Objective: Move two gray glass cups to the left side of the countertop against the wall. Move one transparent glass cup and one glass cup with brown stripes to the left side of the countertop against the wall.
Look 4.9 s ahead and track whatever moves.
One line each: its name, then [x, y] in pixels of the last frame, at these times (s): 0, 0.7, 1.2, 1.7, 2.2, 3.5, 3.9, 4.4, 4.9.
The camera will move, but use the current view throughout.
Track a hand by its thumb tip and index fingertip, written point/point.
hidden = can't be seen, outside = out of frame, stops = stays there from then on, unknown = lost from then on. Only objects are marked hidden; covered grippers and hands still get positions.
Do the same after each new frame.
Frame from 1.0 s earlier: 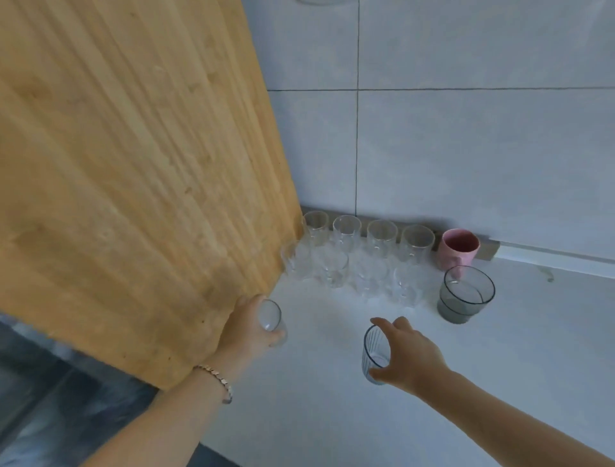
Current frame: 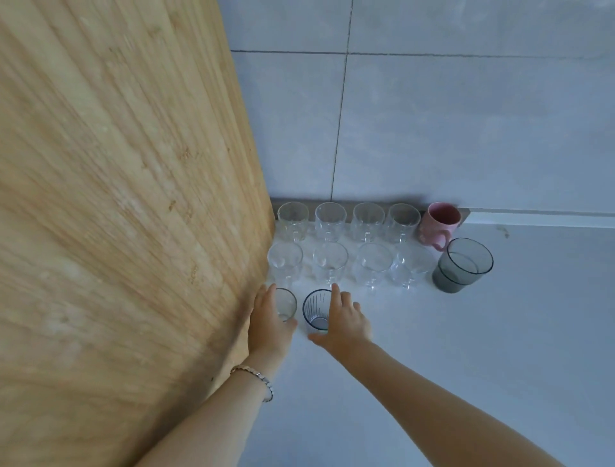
clear glass mug with handle: hidden hidden outside outside outside hidden outside outside [470, 360]
left hand: [292, 319]/[278, 287] outside outside outside outside unknown
right hand: [308, 333]/[335, 280] outside unknown

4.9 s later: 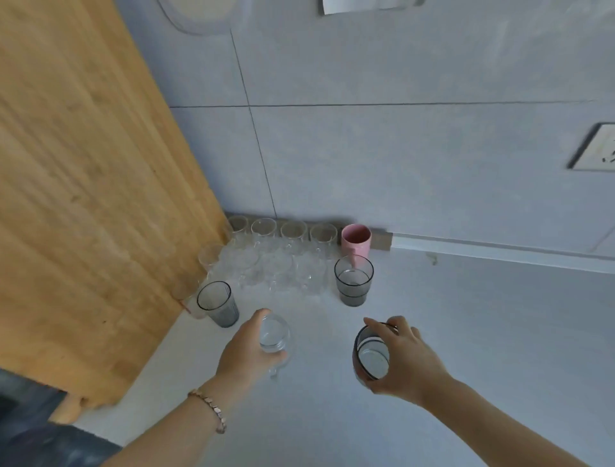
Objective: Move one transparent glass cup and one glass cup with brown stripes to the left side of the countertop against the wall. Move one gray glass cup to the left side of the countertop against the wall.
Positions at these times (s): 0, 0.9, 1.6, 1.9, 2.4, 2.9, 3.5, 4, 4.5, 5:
clear glass mug with handle: [274, 338] [262, 307] [257, 309] stops
glass with brown band: [373, 353] [295, 312] stops
gray ribbed glass: hidden hidden hidden hidden hidden hidden hidden hidden outside [361, 335]
left hand: [287, 352]/[275, 318] [266, 313]/[256, 274] [396, 386]/[402, 379] outside unknown
right hand: [356, 375]/[361, 313] [272, 319]/[305, 283] [436, 433]/[441, 417] outside unknown

